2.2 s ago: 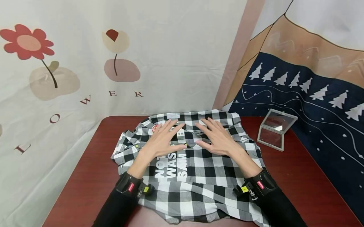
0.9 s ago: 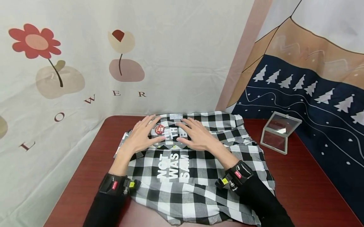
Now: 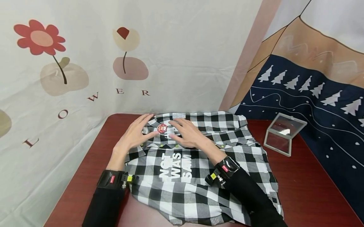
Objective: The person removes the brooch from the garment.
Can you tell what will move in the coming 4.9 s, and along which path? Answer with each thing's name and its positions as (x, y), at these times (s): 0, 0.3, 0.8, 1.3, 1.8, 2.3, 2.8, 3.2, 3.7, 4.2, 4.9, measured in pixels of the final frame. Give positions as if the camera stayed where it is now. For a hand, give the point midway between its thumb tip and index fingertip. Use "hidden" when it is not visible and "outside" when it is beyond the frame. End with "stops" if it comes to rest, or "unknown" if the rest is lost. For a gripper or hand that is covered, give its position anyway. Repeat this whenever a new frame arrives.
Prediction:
left hand: (155, 124) (155, 124) (156, 127) (156, 128) (157, 128) (159, 126) (160, 122) (162, 122) stops
right hand: (170, 129) (166, 129) (161, 130) (160, 131) (161, 130) (161, 128) (161, 125) (162, 124) (163, 123) stops

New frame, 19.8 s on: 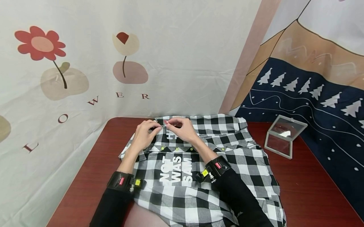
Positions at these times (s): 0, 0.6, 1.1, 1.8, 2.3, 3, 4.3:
round red and white pin brooch: (167, 123) (174, 122) (185, 123) (196, 124) (198, 123) (202, 119) (199, 125)
left hand: (161, 129) (159, 129) (158, 132) (167, 134) (170, 140) (177, 125) (194, 121)
right hand: (167, 125) (174, 124) (186, 126) (197, 126) (198, 125) (204, 120) (201, 123)

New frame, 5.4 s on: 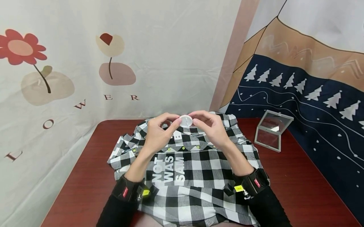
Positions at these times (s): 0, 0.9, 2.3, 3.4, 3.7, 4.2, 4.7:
round red and white pin brooch: (185, 121) (188, 121) (189, 121) (187, 127) (188, 127) (195, 125) (206, 129)
left hand: (182, 121) (184, 120) (186, 122) (186, 125) (186, 124) (186, 124) (191, 133)
right hand: (192, 119) (191, 122) (191, 121) (190, 127) (189, 127) (195, 127) (206, 131)

